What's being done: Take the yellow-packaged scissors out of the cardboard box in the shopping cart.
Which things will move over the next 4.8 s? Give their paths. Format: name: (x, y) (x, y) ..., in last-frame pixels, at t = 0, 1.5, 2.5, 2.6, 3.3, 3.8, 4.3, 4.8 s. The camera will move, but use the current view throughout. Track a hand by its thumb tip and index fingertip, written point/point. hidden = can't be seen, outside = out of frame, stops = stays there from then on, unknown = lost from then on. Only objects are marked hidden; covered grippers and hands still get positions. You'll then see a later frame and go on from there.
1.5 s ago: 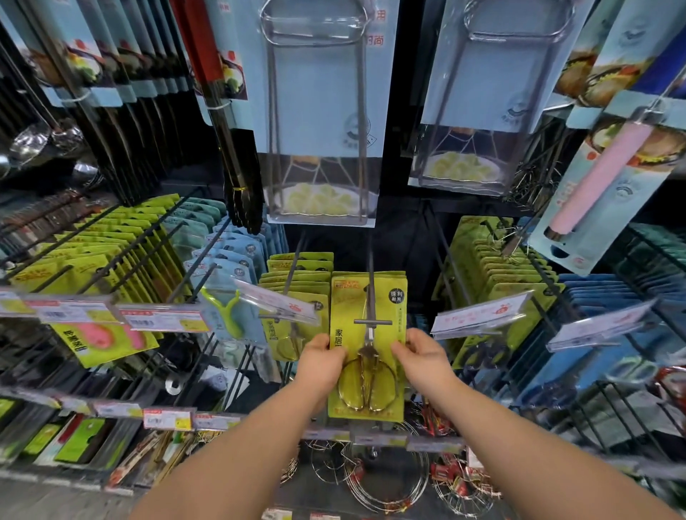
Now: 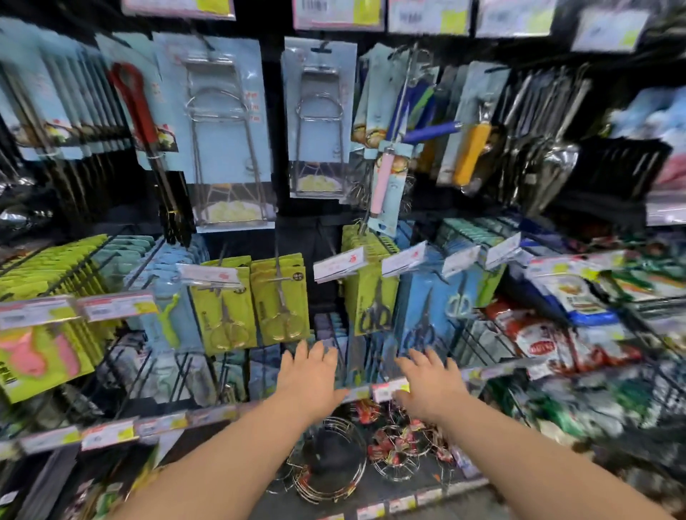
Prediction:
left hand: (349, 384)/(332, 340) outside outside outside outside outside outside outside
right hand: (392, 385)/(396, 351) outside outside outside outside outside outside outside

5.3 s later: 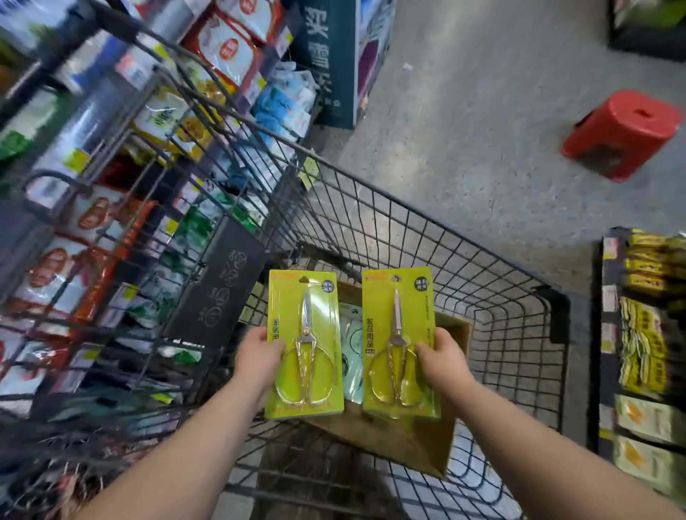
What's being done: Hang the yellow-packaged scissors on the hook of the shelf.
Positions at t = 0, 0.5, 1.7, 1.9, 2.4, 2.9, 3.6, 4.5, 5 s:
yellow-packaged scissors: (304, 343) (218, 358) hidden hidden hidden hidden hidden hidden hidden
yellow-packaged scissors: (399, 342) (342, 314) hidden hidden hidden hidden hidden hidden hidden
left hand: (287, 344)/(290, 333) (197, 362)/(193, 360) unknown
right hand: (418, 339)/(416, 332) (364, 308)/(371, 282) unknown

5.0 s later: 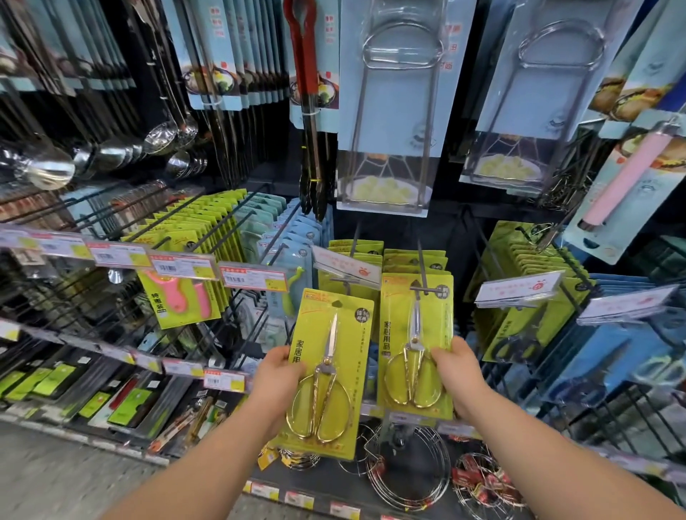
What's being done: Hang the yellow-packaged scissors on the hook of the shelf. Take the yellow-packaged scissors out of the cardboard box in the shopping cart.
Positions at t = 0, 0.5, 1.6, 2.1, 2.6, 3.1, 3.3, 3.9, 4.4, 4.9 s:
yellow-packaged scissors: (326, 373) (350, 372) (412, 369) (413, 343) (409, 311) (408, 303) (408, 305) (408, 305) hidden hidden
yellow-packaged scissors: (415, 345) (414, 317) (414, 274) (414, 274) hidden hidden hidden hidden hidden hidden
left hand: (306, 370)/(307, 354) (329, 370)/(332, 358) (390, 363)/(383, 347) (393, 327)/(385, 323) (386, 305)/(373, 305) (392, 311)/(374, 303) (395, 326)/(373, 305) (549, 492)/(536, 423) outside unknown
right hand: (434, 348)/(440, 335) (429, 314)/(438, 313) (433, 355)/(427, 365) (432, 333)/(431, 345) (418, 315)/(425, 317) (425, 318)/(440, 318) (442, 336)/(450, 319) outside/(631, 493) outside unknown

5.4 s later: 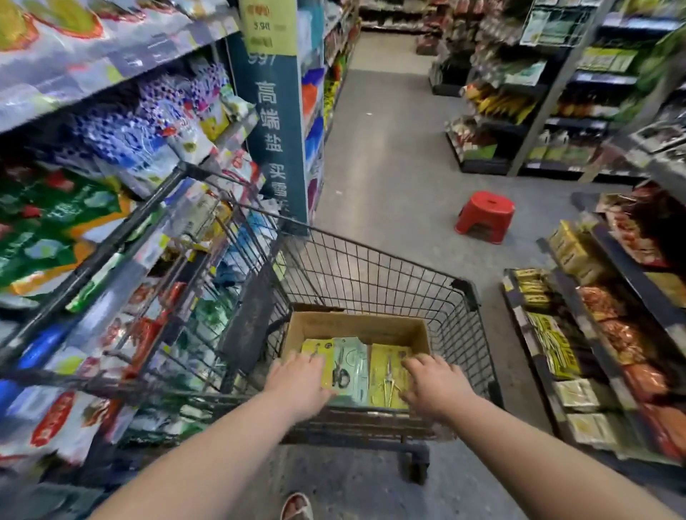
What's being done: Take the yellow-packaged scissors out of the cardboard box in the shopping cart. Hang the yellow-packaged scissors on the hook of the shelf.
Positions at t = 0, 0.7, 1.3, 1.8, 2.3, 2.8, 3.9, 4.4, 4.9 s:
yellow-packaged scissors: (316, 357) (316, 357) (316, 357) (316, 367) (322, 365) (315, 351) (141, 473) hidden hidden
yellow-packaged scissors: (389, 375) (389, 375) (389, 375) (387, 377) (383, 377) (382, 352) (230, 374) outside hidden
left hand: (338, 385)/(323, 356) (322, 354)/(312, 340) (326, 368)/(307, 360) (324, 370)/(301, 368) (319, 366)/(309, 367) (311, 355)/(308, 352) (141, 488)/(117, 485) unknown
right hand: (397, 387)/(401, 357) (396, 369)/(398, 353) (393, 377)/(401, 367) (388, 381)/(407, 374) (391, 374)/(392, 373) (392, 348)/(391, 350) (246, 355)/(237, 349) outside unknown

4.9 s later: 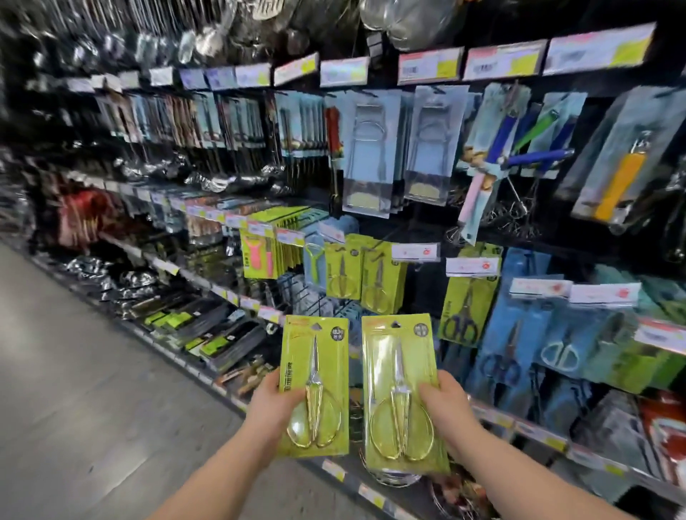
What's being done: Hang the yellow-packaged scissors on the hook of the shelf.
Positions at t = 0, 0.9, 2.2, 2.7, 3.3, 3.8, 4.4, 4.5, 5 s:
yellow-packaged scissors: (314, 385) (323, 301) (324, 285) (324, 285) (323, 276) (336, 273) (338, 267) stops
yellow-packaged scissors: (402, 391) (369, 312) (385, 287) (374, 274) stops
left hand: (304, 396)/(303, 378) (316, 308)/(314, 301) (317, 292)/(322, 285) (318, 296)/(324, 288) (319, 272)/(322, 278) (330, 272)/(328, 276) (329, 268)/(323, 266) (329, 273)/(322, 265) (337, 307)/(345, 282)
right hand: (419, 386)/(423, 375) (382, 306)/(381, 306) (390, 285)/(401, 293) (335, 288)/(339, 292) (333, 281)/(335, 284) (345, 279)/(348, 282) (345, 280)/(362, 277) (346, 281)/(360, 276) (365, 319)/(383, 302)

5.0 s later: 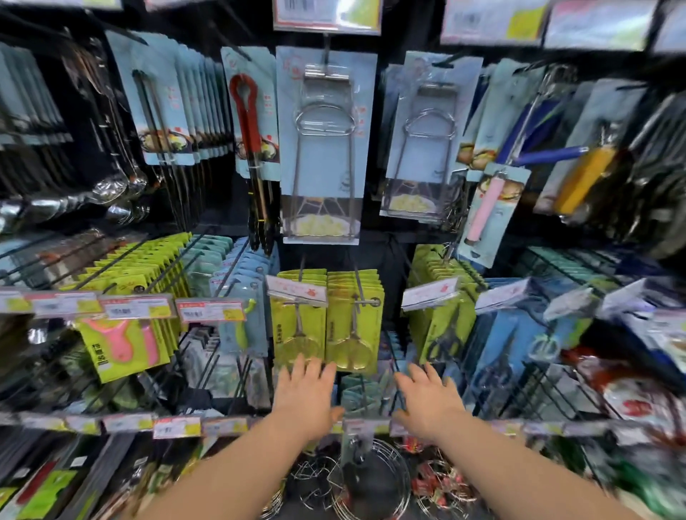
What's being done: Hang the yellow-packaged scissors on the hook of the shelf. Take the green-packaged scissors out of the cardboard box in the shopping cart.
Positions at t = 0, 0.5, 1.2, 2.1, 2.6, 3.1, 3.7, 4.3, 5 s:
left hand: (343, 401)/(330, 353) outside/(582, 497) outside outside outside outside outside outside outside
right hand: (392, 405)/(395, 366) outside unknown

